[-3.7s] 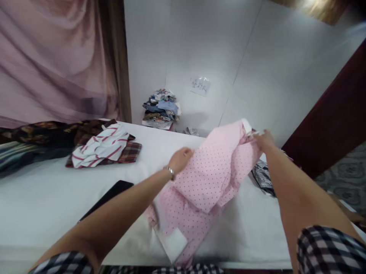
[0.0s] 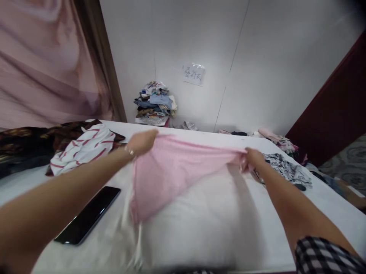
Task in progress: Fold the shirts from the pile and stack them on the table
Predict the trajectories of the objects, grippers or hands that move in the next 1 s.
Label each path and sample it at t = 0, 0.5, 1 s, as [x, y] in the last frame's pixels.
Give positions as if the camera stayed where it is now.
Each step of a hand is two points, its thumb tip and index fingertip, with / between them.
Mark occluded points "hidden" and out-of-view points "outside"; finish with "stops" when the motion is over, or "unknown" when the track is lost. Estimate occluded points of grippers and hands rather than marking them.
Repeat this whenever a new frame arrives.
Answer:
pink polka-dot shirt: [178, 167] [198, 127] [184, 170]
left hand: [153, 136]/[154, 136] [116, 108]/[127, 104] [122, 199]/[131, 196]

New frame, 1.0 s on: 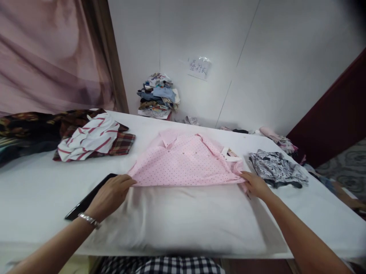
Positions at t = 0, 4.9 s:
pink polka-dot shirt: [186, 162] [194, 166]
left hand: [128, 185]/[135, 184] [136, 163]/[135, 159]
right hand: [246, 181]/[238, 174] [258, 177]/[260, 184]

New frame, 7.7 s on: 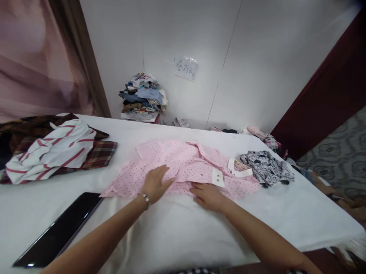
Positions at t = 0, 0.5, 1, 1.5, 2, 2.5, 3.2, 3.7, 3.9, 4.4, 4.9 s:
pink polka-dot shirt: [183, 167] [174, 171] [179, 170] [178, 167] [181, 170] [179, 170] [179, 170] [185, 172] [187, 178] [186, 176] [187, 180]
left hand: [173, 179]/[171, 168] [185, 158]/[189, 160] [141, 174]/[141, 170] [139, 177]/[137, 176] [127, 172]/[119, 173] [126, 188]/[116, 184] [136, 199]/[142, 190] [127, 190]/[137, 190] [123, 202]/[135, 202] [157, 193]/[157, 179] [160, 176]/[162, 173]
right hand: [195, 200]/[188, 193] [221, 195]/[218, 186] [246, 198]/[242, 186] [252, 175]/[245, 167] [246, 178]/[243, 172] [241, 185]/[236, 175] [256, 186]/[255, 182] [251, 179]/[251, 172] [251, 184]/[251, 177] [217, 162]/[215, 158] [179, 165]/[178, 158]

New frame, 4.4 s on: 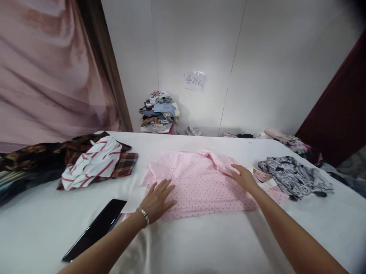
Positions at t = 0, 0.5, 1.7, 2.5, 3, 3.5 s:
pink polka-dot shirt: [200, 185] [202, 189] [193, 189] [193, 191] [190, 186] [192, 189]
left hand: [173, 202]/[173, 188] [175, 184]/[177, 182] [158, 188]/[159, 179] [159, 191]/[159, 180] [160, 190]/[160, 180] [170, 161]/[169, 157]
right hand: [232, 171]/[230, 166] [193, 173]/[192, 167] [192, 175]/[191, 169] [191, 155]/[191, 153] [208, 120]/[207, 122] [224, 131]/[227, 133]

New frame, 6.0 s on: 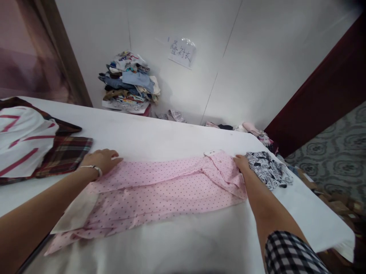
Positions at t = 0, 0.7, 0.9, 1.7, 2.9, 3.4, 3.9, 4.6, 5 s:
pink polka-dot shirt: [160, 190] [174, 190] [177, 187] [172, 189] [171, 187] [175, 187] [168, 187] [160, 184] [163, 189]
left hand: [122, 158]/[117, 159] [137, 175]/[147, 174] [134, 177]/[146, 174] [132, 185]/[138, 178] [144, 171]/[146, 162] [138, 172]/[144, 173] [126, 185]/[139, 178] [173, 218]/[179, 211] [200, 221]/[201, 208]
right hand: [232, 158]/[233, 156] [283, 145]/[281, 147] unknown

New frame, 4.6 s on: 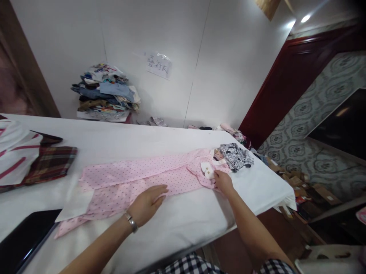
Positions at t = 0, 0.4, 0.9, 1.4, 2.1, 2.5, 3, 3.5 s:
pink polka-dot shirt: [150, 180] [153, 180] [154, 182] [161, 179] [155, 180] [159, 179] [171, 182] [155, 181]
left hand: [163, 196]/[168, 194] [184, 194]/[186, 188] [198, 190]/[196, 183] [193, 181]/[190, 177] [121, 178]/[117, 176] [120, 168]/[116, 165] [126, 162]/[121, 156] [112, 161]/[105, 162]
right hand: [214, 173]/[213, 172] [206, 168]/[206, 161] [214, 169]/[209, 163] [218, 184]/[217, 174] [202, 158]/[201, 157] [203, 155]/[202, 155] [206, 159]/[205, 160] [206, 152]/[206, 153]

